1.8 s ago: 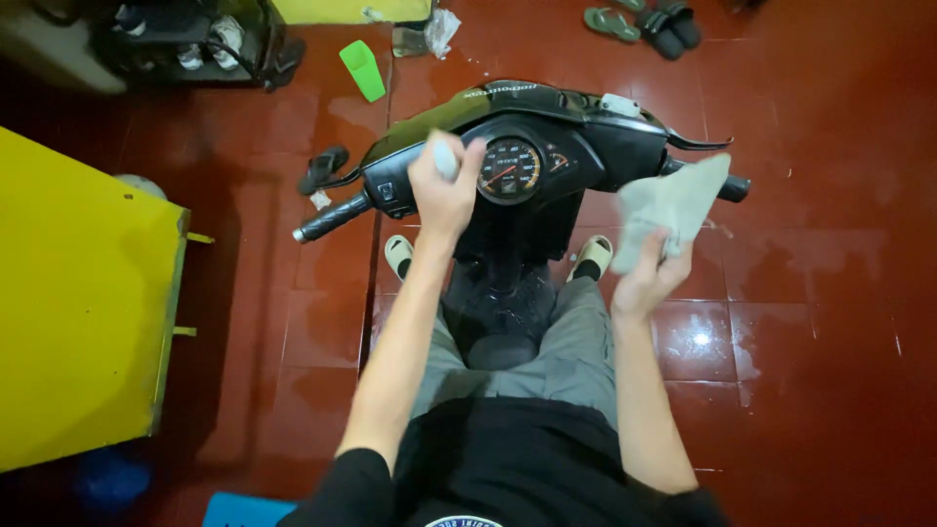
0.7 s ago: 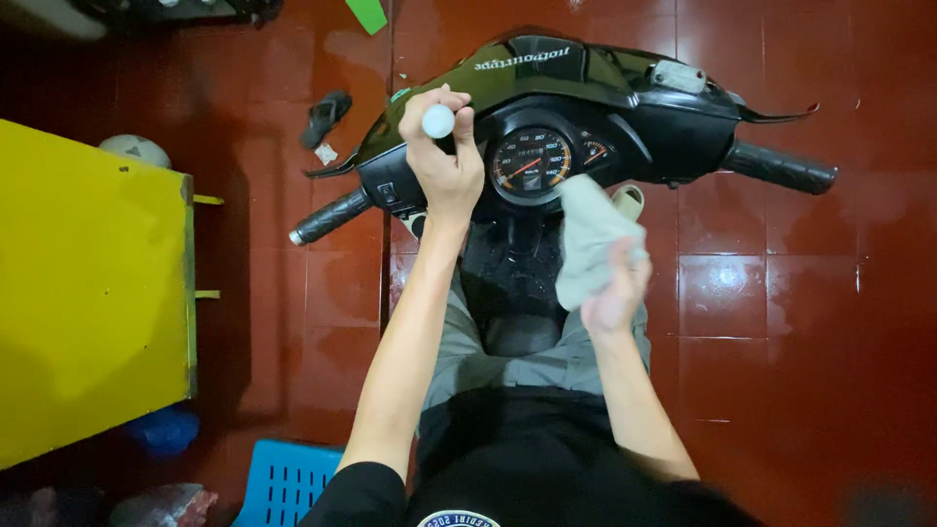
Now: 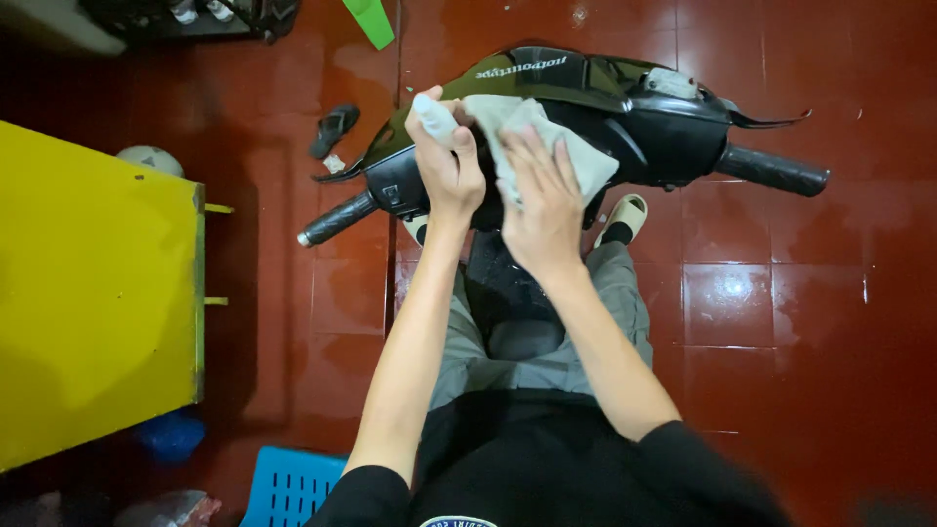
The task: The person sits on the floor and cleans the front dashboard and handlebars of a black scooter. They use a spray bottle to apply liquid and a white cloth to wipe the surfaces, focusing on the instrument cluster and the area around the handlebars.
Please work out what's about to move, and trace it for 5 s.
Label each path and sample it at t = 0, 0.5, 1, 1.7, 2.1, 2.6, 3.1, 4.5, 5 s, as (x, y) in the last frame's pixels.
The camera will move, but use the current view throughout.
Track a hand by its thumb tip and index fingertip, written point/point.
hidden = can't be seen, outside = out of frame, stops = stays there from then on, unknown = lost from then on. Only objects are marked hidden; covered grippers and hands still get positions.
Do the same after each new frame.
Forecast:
small white spray bottle: (435, 119) (428, 120) (429, 121) (479, 122) (484, 114) (489, 107) (488, 118) (489, 111) (485, 119)
white cloth: (539, 149) (646, 193) (553, 185) (743, 186) (586, 173) (580, 273) (595, 204) (562, 232) (592, 237)
left hand: (460, 129)/(433, 96) (455, 123)/(431, 91) (459, 128)/(438, 90) (499, 142)/(496, 97) (507, 131)/(498, 89) (509, 121)/(495, 85) (509, 129)/(496, 92) (514, 122)/(497, 89) (508, 130)/(496, 93)
right hand: (503, 184)/(504, 148) (619, 208)/(637, 179) (479, 208)/(478, 175) (696, 222)/(708, 196) (541, 207)/(552, 170) (594, 252)/(598, 233) (557, 226)/(556, 188) (585, 215)/(574, 201) (636, 227)/(629, 209)

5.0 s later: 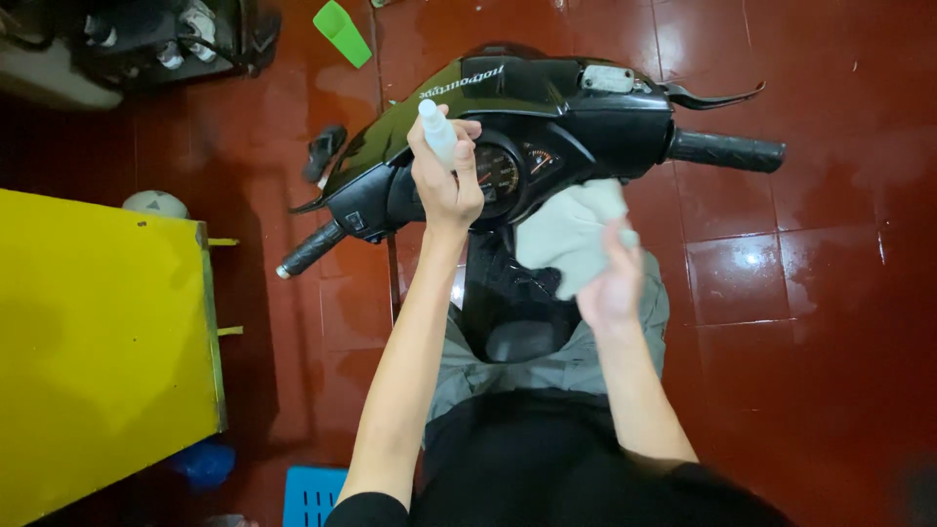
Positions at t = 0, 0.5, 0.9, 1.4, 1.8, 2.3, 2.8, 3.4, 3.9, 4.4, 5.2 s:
white cloth: (571, 234) (580, 143) (549, 238) (538, 237) (596, 163) (545, 246) (564, 185) (552, 221) (567, 239) (558, 209) (556, 241)
right hand: (614, 220)/(607, 201) (530, 193)/(530, 149) (561, 240)/(565, 218) (557, 226)/(567, 210) (552, 209)/(573, 160) (568, 244)/(578, 207) (513, 220)/(513, 186) (561, 201)/(573, 190) (577, 240)/(589, 223) (532, 241)/(537, 209) (581, 228)/(589, 216)

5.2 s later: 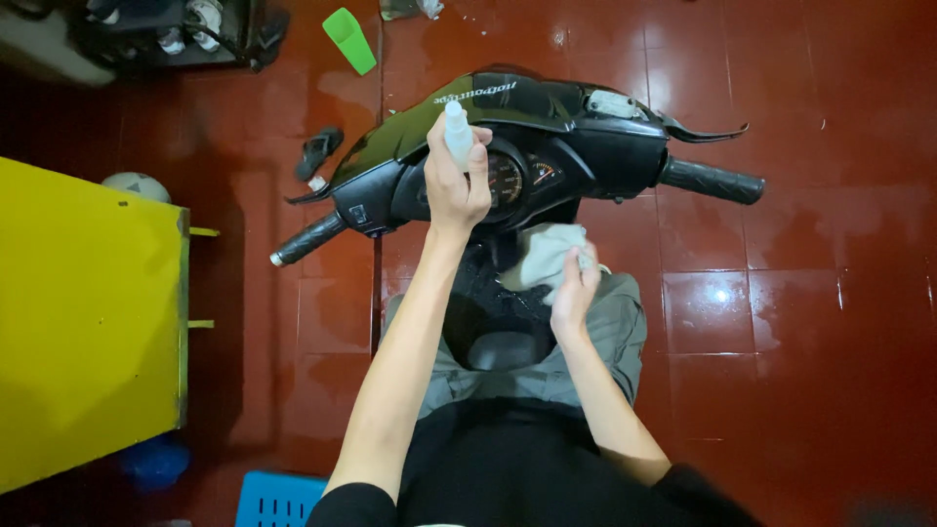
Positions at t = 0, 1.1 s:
white cloth: (548, 256) (550, 209)
right hand: (572, 245)/(580, 236) (531, 228)/(532, 210)

